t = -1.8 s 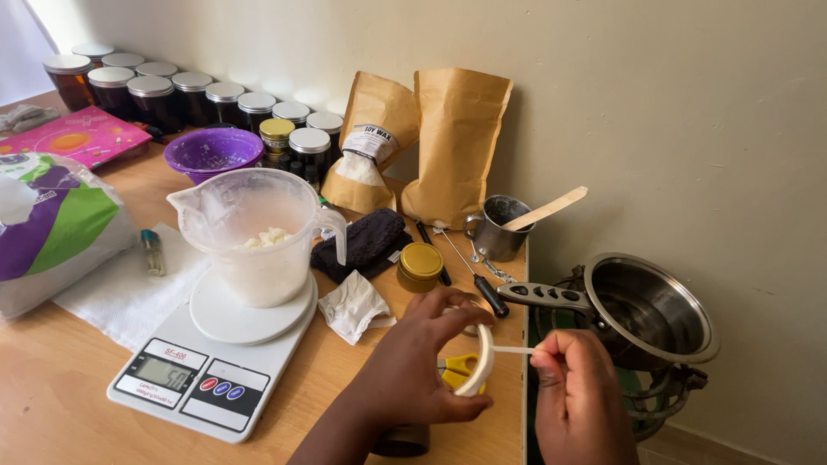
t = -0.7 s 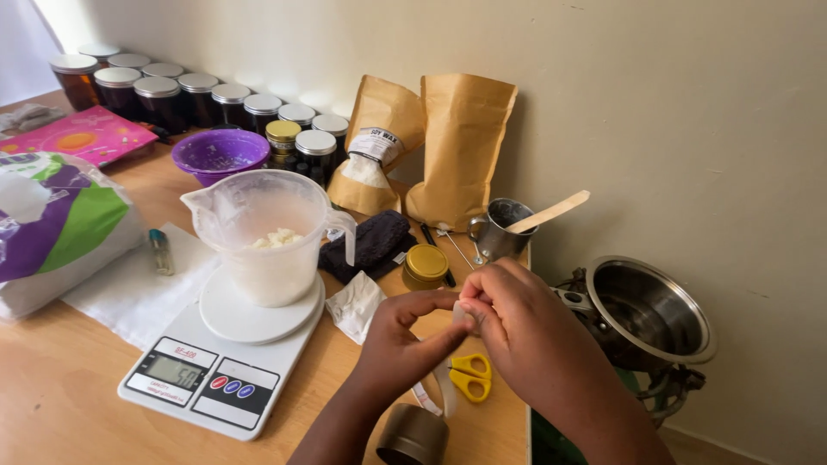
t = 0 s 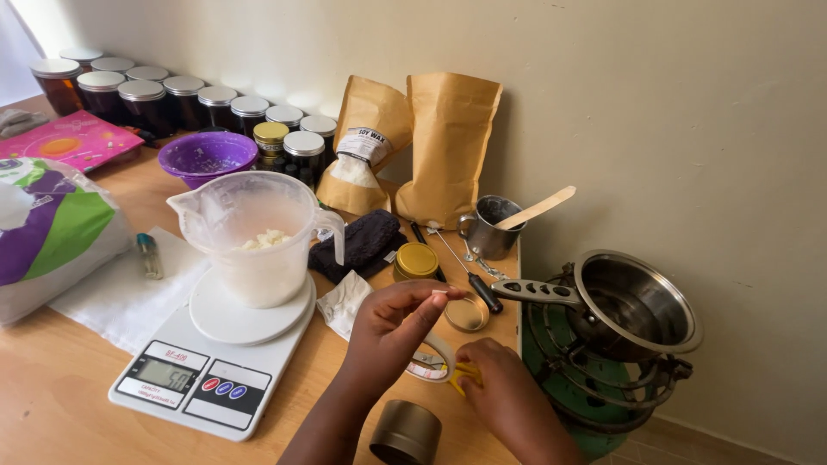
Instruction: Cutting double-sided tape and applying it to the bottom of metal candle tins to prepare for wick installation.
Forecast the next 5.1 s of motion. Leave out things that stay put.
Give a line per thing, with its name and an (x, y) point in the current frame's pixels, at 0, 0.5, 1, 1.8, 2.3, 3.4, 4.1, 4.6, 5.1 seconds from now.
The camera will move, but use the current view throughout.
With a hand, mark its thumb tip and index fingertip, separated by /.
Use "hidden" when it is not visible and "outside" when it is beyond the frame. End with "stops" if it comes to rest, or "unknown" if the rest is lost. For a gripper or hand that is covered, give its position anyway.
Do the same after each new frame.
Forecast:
roll of white tape: (429, 358) (423, 361) (426, 367) (425, 371) (426, 375) (427, 382) stops
yellow-handled scissors: (457, 372) (460, 372) (518, 367) (495, 364) (496, 352) (487, 344) stops
left hand: (445, 296)/(461, 295) (440, 298)/(454, 295) (434, 290)/(455, 295) (446, 283)/(465, 289) (454, 272)/(474, 287) (448, 280)/(468, 288) (445, 280)/(466, 287) (443, 280)/(465, 287) (441, 274)/(461, 284)
right hand: (462, 379)/(456, 359) (470, 392)/(481, 388) (521, 435)/(529, 365) (521, 422)/(495, 352) (536, 384)/(492, 341) (525, 375)/(477, 338) (523, 380)/(475, 336) (526, 376)/(480, 339) (522, 371)/(488, 340)

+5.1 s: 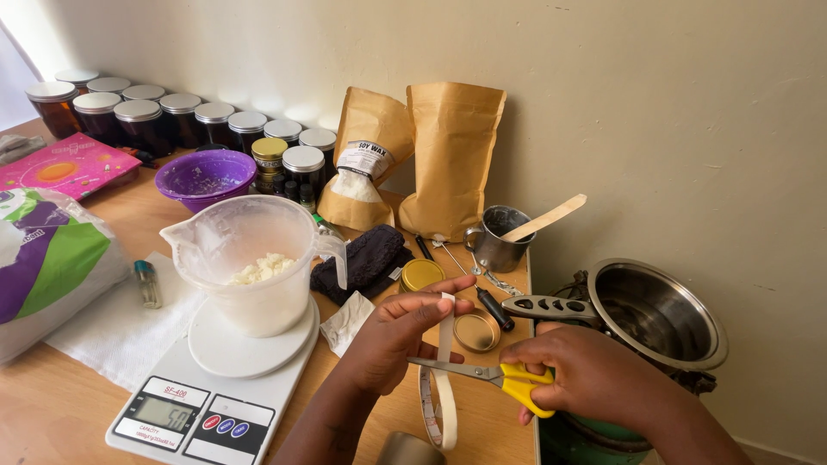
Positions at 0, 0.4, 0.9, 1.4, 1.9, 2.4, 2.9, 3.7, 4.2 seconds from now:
roll of white tape: (438, 407) (441, 410) (441, 410) (440, 406) (441, 335) (443, 329) stops
open metal candle tin: (412, 451) (412, 451) (412, 451) (412, 451) (412, 451) (392, 458) (455, 410) (478, 409) (478, 409)
cut strip of white tape: hidden (414, 296) (405, 281) (402, 283) (398, 284) (401, 285) (417, 286) (507, 346) (502, 355)
left hand: (449, 302)/(471, 310) (403, 274)/(414, 275) (403, 282)/(411, 252) (402, 280)/(410, 257) (401, 279)/(409, 256) (403, 282)/(412, 259) (404, 289)/(423, 260) (492, 349)/(496, 312) (473, 340)/(477, 343)
right hand: (538, 397)/(500, 362) (516, 436)/(492, 370) (526, 406)/(503, 395) (427, 414)/(435, 401) (466, 372)/(491, 334) outside/(390, 447) (443, 411)/(492, 366) (536, 369)/(523, 369) (542, 359)/(530, 365)

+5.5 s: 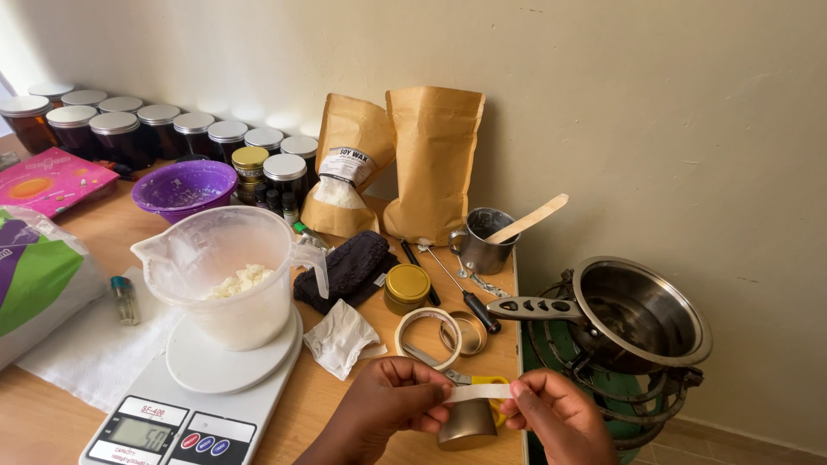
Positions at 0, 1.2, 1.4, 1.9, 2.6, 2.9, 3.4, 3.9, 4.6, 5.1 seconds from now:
open metal candle tin: (465, 420) (465, 420) (465, 420) (465, 420) (465, 420) (465, 420) (464, 417) (464, 416) (467, 408) (474, 389)
cut strip of white tape: (479, 391) (469, 410) (469, 410) (467, 408) (465, 407) (465, 406) (463, 406) (464, 406) (468, 403) (473, 391)
left hand: (449, 389)/(451, 389) (442, 418)/(438, 425) (441, 415)/(433, 419) (438, 409)/(431, 416) (438, 408)/(430, 412) (438, 408)/(429, 412) (437, 406)/(427, 414) (440, 406)/(428, 411) (444, 401)/(436, 389) (444, 396)/(450, 367)
right hand: (519, 386)/(509, 393) (503, 397)/(503, 412) (503, 398)/(502, 414) (502, 396)/(498, 410) (500, 397)/(497, 410) (498, 397)/(495, 408) (495, 398)/(494, 413) (493, 401)/(494, 416) (500, 400)/(492, 393) (511, 398)/(506, 370)

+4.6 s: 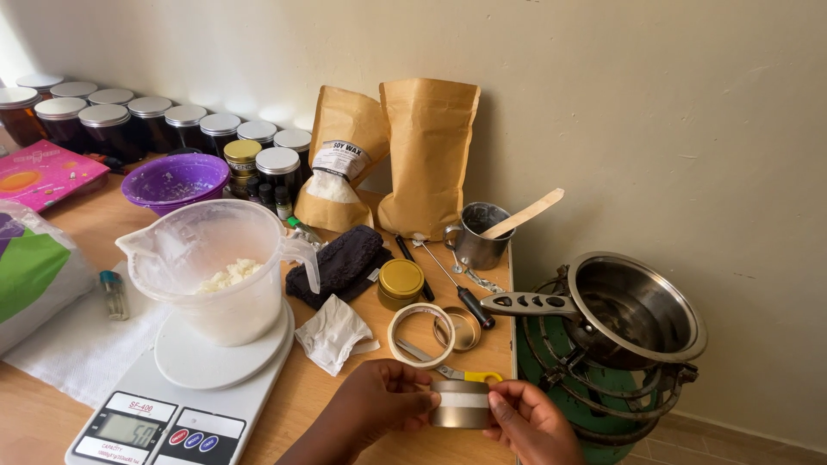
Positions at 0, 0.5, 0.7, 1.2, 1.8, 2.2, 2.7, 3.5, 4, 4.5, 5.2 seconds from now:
open metal candle tin: (461, 404) (468, 385) (468, 385) (471, 388) (470, 390) (467, 395) (416, 362) (447, 443) stops
cut strip of white tape: (463, 399) (468, 388) (467, 389) (471, 391) (470, 398) (467, 400) (477, 402) (492, 405) (470, 391) (450, 400) (465, 410)
left hand: (438, 397)/(431, 385) (438, 393)/(444, 364) (437, 395)/(446, 362) (439, 382)/(441, 365) (467, 440)/(460, 343) (471, 443)/(462, 355) (430, 406)/(411, 351) (424, 427)/(418, 420) (469, 392)/(465, 385) (427, 378)/(429, 367) (374, 341)/(367, 357)
right hand: (495, 397)/(488, 389) (506, 394)/(501, 366) (508, 396)/(504, 366) (512, 395)/(506, 373) (516, 397)/(508, 376) (509, 394)/(500, 387) outside (486, 406)/(496, 399) (460, 387)/(480, 383) (457, 385)/(458, 380) (468, 394)/(472, 392)

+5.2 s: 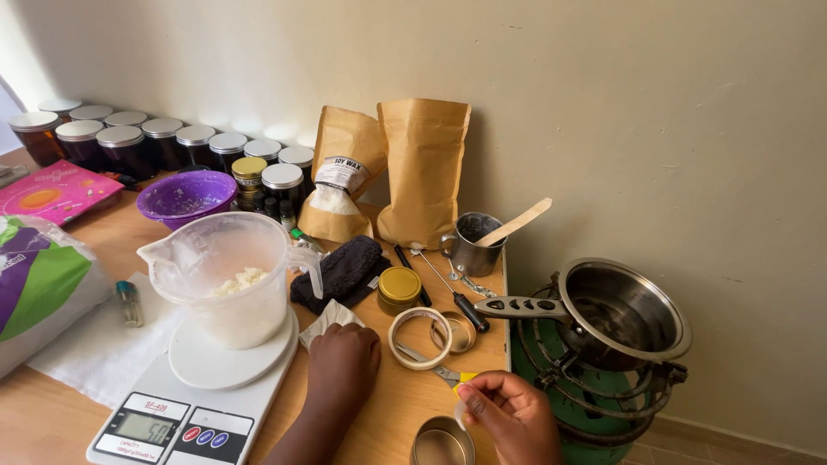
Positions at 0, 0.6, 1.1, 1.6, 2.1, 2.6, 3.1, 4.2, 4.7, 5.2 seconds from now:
roll of white tape: (420, 338) (420, 338) (420, 338) (420, 338) (420, 338) (420, 338) (420, 338) (430, 324) (442, 323) (451, 359)
cut strip of white tape: (460, 406) (436, 368) (418, 345) (402, 325) (366, 249) (296, 227) (306, 242) (323, 240) stops
left hand: (374, 343)/(367, 358) (420, 350)/(427, 352) (414, 342)/(418, 344) (397, 327)/(386, 325) (370, 329)/(387, 317) (362, 328)/(378, 321) (362, 328)/(376, 319) (415, 346)/(439, 335) (416, 351)/(438, 343) (429, 384)/(440, 369)
right hand: (463, 390)/(466, 389) (448, 370)/(449, 356) (420, 352)/(421, 354) (401, 338)/(402, 318) (383, 250)/(372, 243) (322, 229)/(309, 231) (312, 242)/(326, 241) (463, 360)/(466, 333) (471, 350)/(471, 333) (473, 351)/(469, 341)

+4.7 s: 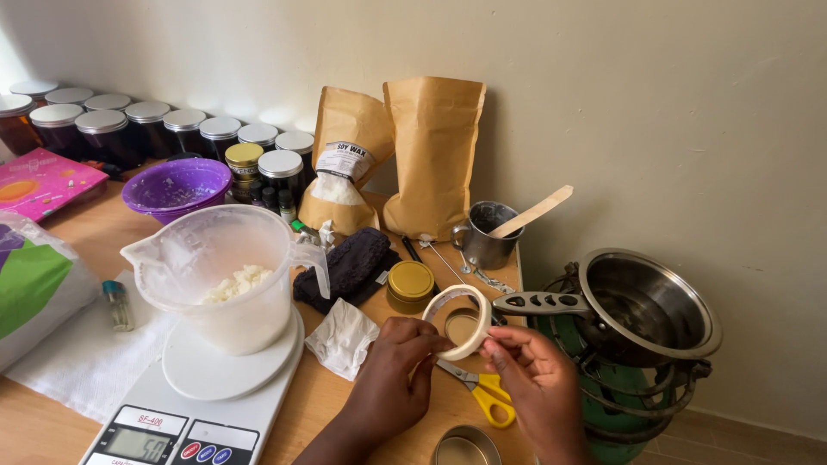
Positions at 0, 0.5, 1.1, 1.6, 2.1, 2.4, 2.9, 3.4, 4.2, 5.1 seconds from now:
roll of white tape: (456, 322) (467, 361) (454, 343) (431, 332) (430, 344) (430, 362) (431, 359) (417, 375) (437, 390) (427, 404)
yellow-handled scissors: (478, 385) (478, 385) (478, 385) (478, 385) (478, 385) (478, 385) (478, 385) (478, 385) (480, 383) (535, 374)
left hand: (431, 355)/(455, 345) (449, 393)/(460, 376) (466, 384)/(462, 373) (454, 359)/(439, 310) (454, 360)/(444, 338) (444, 391)/(460, 354) (448, 368)/(447, 337) (455, 348)/(446, 314) (455, 315)/(454, 317) (424, 355)/(444, 321)
right hand: (489, 352)/(489, 333) (492, 353)/(487, 341) (502, 343)/(496, 340) (501, 356)/(493, 351) (495, 338)/(488, 328) (465, 324)/(456, 317) (477, 312)/(472, 309) (469, 311)/(446, 306) (489, 402)/(491, 389) (557, 442)/(546, 371)

